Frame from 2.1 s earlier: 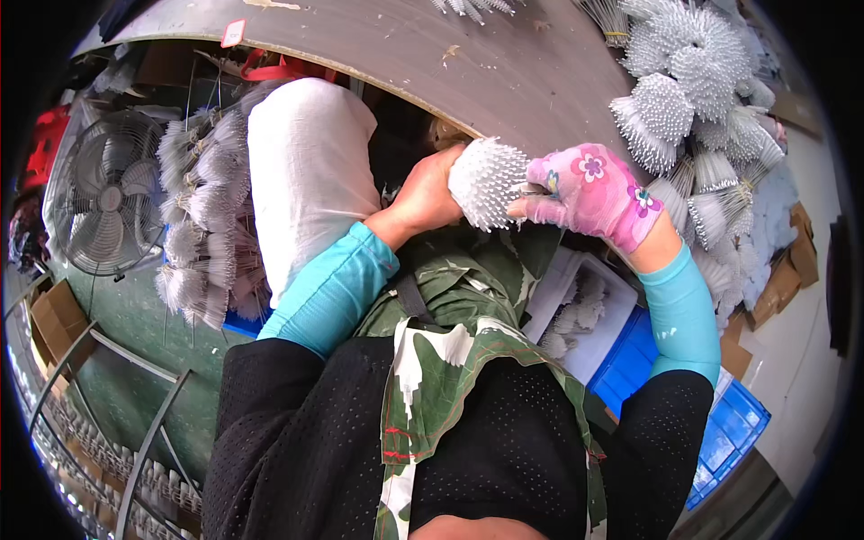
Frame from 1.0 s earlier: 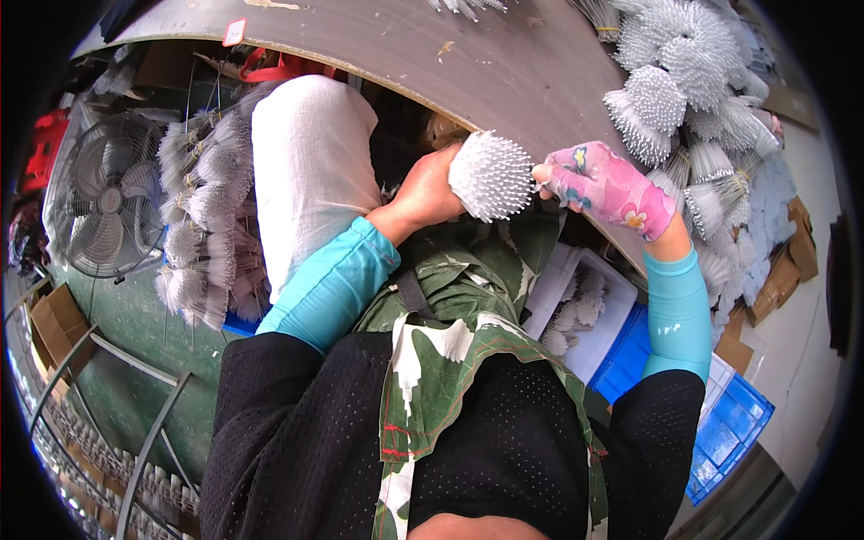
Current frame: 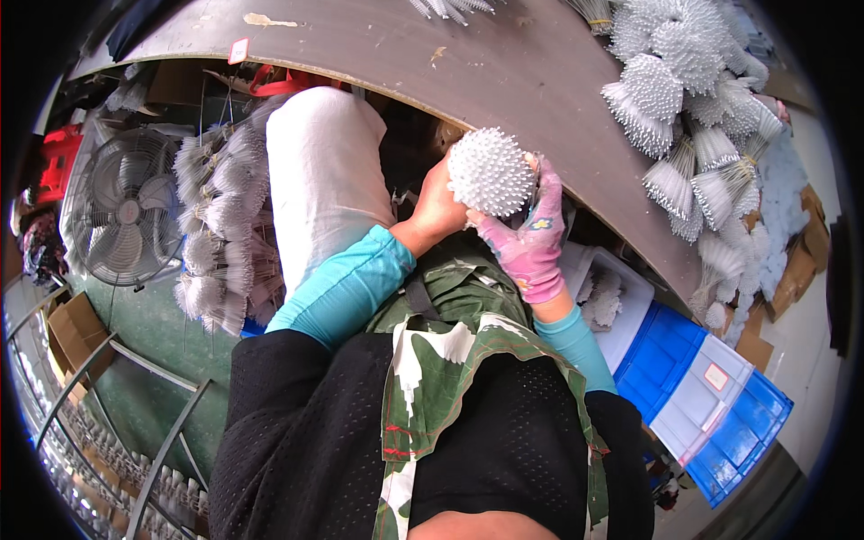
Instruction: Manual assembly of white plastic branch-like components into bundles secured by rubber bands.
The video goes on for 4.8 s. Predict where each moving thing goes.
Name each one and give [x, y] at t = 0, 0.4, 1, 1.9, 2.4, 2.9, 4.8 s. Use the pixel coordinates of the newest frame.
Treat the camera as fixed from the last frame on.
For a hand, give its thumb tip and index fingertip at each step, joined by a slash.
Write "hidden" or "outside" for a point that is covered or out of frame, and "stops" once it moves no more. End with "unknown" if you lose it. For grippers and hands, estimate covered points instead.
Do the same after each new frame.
small blue-handled snips: [552, 191] [558, 194] [494, 239] [566, 193] [558, 186] [558, 185] [778, 390]
right hand: [475, 213]/[538, 159] [558, 201]/[554, 182] [505, 232]/[493, 253] [546, 200]/[548, 177] [529, 189]/[536, 156] [533, 184]/[535, 159] [792, 394]/[794, 385]

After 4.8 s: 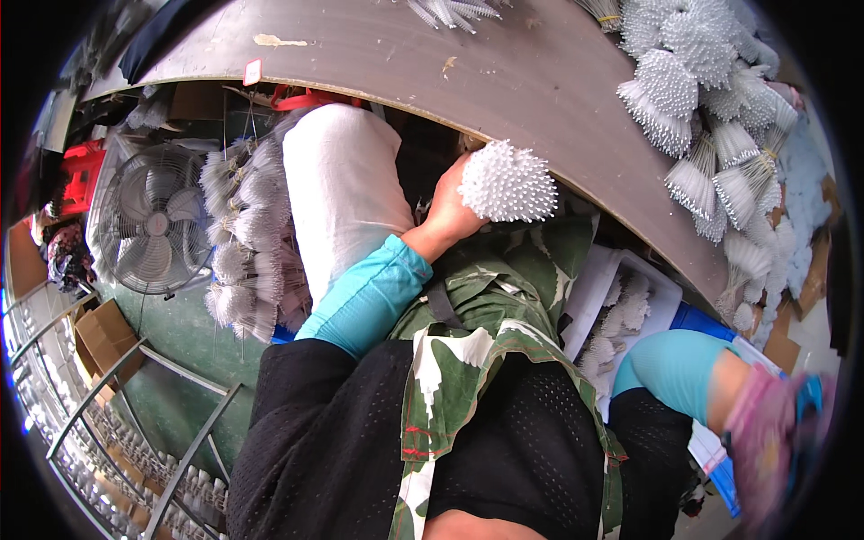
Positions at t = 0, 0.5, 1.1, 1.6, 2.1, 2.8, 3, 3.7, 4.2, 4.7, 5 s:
bundle of white bristled stems: [506, 182] [507, 183] [509, 172] [507, 188] [508, 193] [501, 186] [498, 194] [502, 204] [505, 199] [505, 197] [510, 194]
small blue-handled snips: [807, 400] [579, 179] [576, 192] [582, 199] [581, 209] [585, 226] [552, 212] hidden hidden hidden [568, 232]
left hand: [506, 188]/[503, 158] [498, 182]/[496, 158] [521, 223]/[525, 175] [512, 195]/[519, 161] [504, 184]/[512, 156] [499, 190]/[494, 163] [503, 191]/[496, 165] [496, 190]/[485, 162] [491, 184]/[488, 160] [493, 188]/[485, 158] [499, 192]/[493, 167]

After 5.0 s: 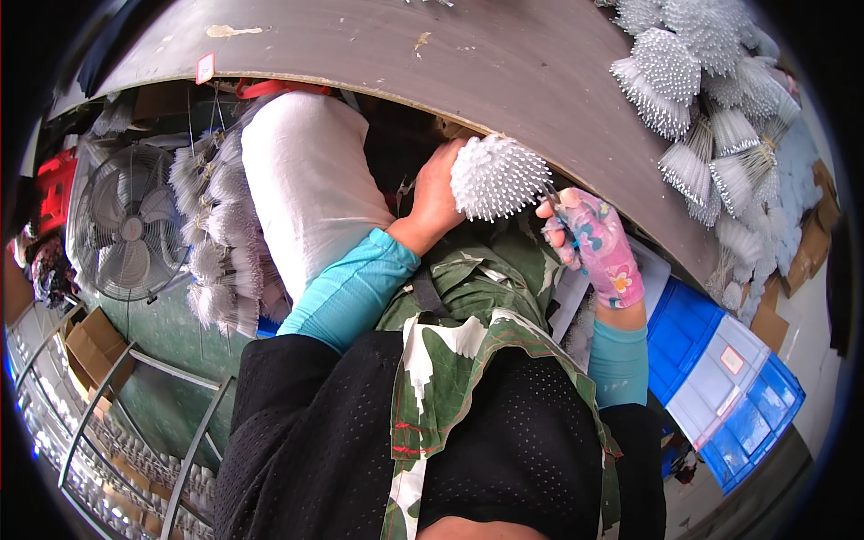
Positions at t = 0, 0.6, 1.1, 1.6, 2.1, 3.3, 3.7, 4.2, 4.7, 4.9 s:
bundle of white bristled stems: [498, 177] [501, 169] [492, 167] [519, 163] [541, 167] [563, 148] [579, 143] [600, 150] [623, 167] [623, 161]
small blue-handled snips: [564, 223] [575, 187] [570, 180] [605, 169] [633, 162] [654, 139] [671, 136] [669, 129] [688, 155] [697, 157]
left hand: [486, 174]/[480, 148] [508, 202]/[510, 163] [512, 213]/[511, 167] [533, 198]/[530, 163] [561, 193]/[561, 165] [567, 161]/[577, 142] [584, 160]/[586, 137] [611, 166]/[612, 149] [633, 176]/[637, 159] [633, 175]/[636, 155]
right hand: [565, 190]/[550, 218] [546, 198]/[557, 151] [535, 188]/[549, 170] [574, 176]/[578, 146] [593, 157]/[600, 147] [620, 146]/[626, 121] [632, 138]/[631, 115] [637, 138]/[640, 123] [665, 166]/[670, 150] [662, 159]/[669, 147]

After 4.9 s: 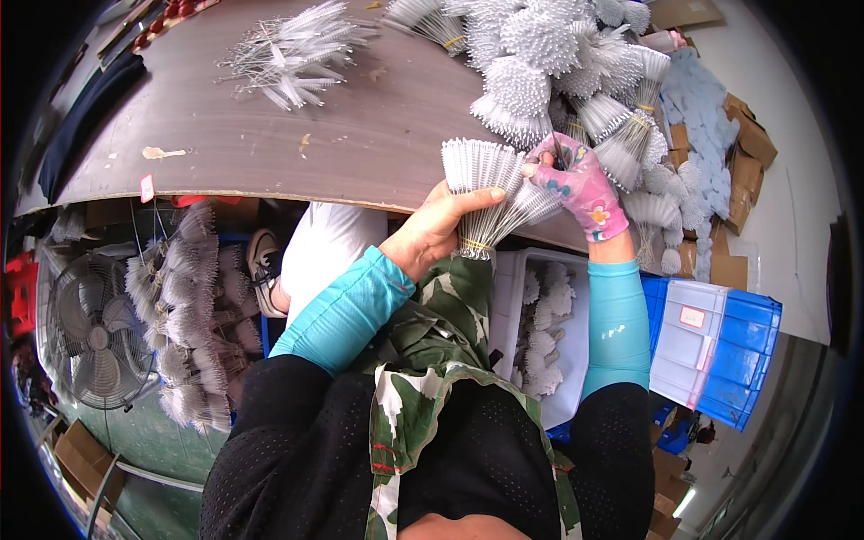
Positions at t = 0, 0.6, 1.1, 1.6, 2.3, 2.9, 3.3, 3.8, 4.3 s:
bundle of white bristled stems: [491, 189] [474, 191] [455, 201] [485, 173] [464, 176] [382, 204] [410, 215] [422, 210] [441, 208]
small blue-handled snips: [558, 155] [533, 147] [511, 156] [513, 154] [514, 152] [420, 142] [448, 154] [485, 171] [503, 165]
left hand: [501, 197]/[505, 178] [475, 197]/[490, 180] [478, 212]/[477, 182] [395, 242]/[391, 210] [340, 225]/[353, 215] [359, 221]/[371, 207] [422, 225]/[426, 204] [437, 218]/[437, 201] [447, 210]/[450, 193]
right hand: [525, 172]/[530, 159] [510, 166]/[505, 144] [482, 166]/[485, 156] [517, 142]/[520, 143] [493, 142]/[492, 143] [399, 151]/[398, 144] [445, 174]/[434, 163] [459, 194]/[465, 184] [476, 187]/[473, 169]

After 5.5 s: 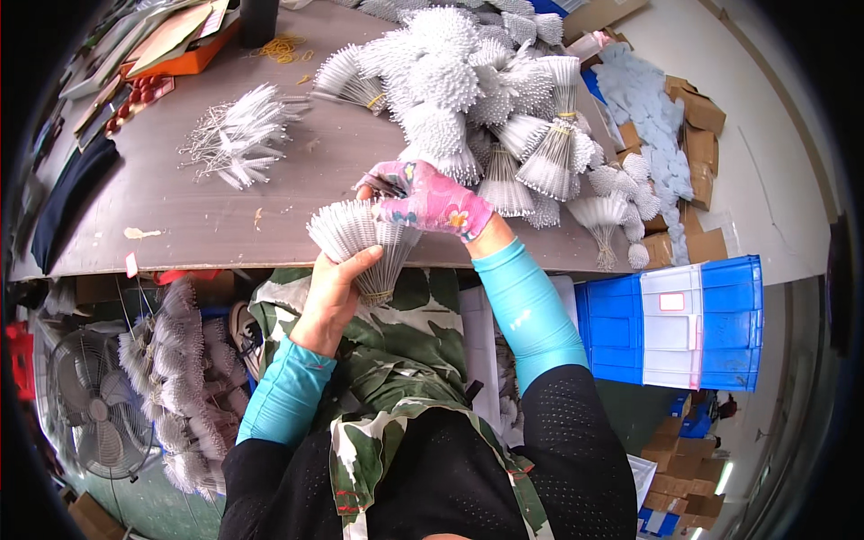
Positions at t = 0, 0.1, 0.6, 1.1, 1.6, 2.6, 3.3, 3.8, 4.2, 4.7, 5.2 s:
bundle of white bristled stems: [365, 240] [365, 240] [378, 234] [381, 234] [377, 236] [383, 236] [389, 236] [361, 259] [321, 211] [257, 186] [278, 192]
small blue-handled snips: [387, 188] [380, 184] [403, 177] [400, 180] [399, 188] [399, 183] [411, 193] [414, 239] [476, 186] hidden hidden
left hand: [378, 250]/[370, 217] [378, 248]/[370, 218] [381, 244]/[384, 220] [375, 245]/[380, 215] [383, 250]/[383, 219] [379, 255]/[384, 216] [361, 257]/[359, 225] [371, 287]/[381, 260] [339, 241]/[343, 205] [291, 218]/[271, 202] [304, 229]/[287, 207]
right hand: [374, 212]/[366, 197] [371, 210]/[371, 198] [386, 200]/[383, 195] [386, 203]/[386, 183] [380, 213]/[379, 192] [391, 202]/[369, 180] [396, 216]/[389, 202] [403, 263]/[371, 253] [413, 207]/[415, 164] [320, 193]/[314, 169] [316, 193]/[318, 176]

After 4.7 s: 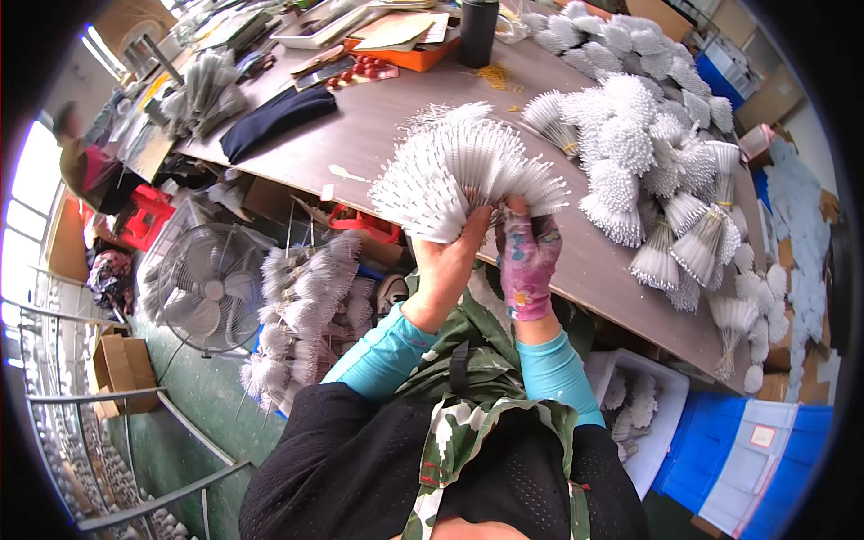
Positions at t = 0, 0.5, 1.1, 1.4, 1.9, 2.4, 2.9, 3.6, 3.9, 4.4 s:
bundle of white bristled stems: [466, 178] [481, 189] [494, 201] [502, 197] [528, 199] [531, 201] [523, 200] [533, 203] [529, 204] [537, 209]
left hand: [484, 212]/[473, 195] [491, 226]/[482, 204] [499, 242]/[502, 213] [499, 242]/[512, 215] [525, 245]/[531, 215] [517, 252]/[531, 218] [513, 243]/[512, 204] [525, 256]/[533, 220] [517, 258]/[527, 225] [521, 258]/[537, 218]
right hand: [513, 202]/[512, 184] [510, 200]/[514, 190] [494, 223]/[519, 195] [499, 223]/[530, 191] [536, 216]/[561, 200] [524, 222]/[556, 202] [536, 220]/[571, 198] [524, 223]/[569, 198] [531, 218]/[576, 200] [516, 248]/[557, 213]

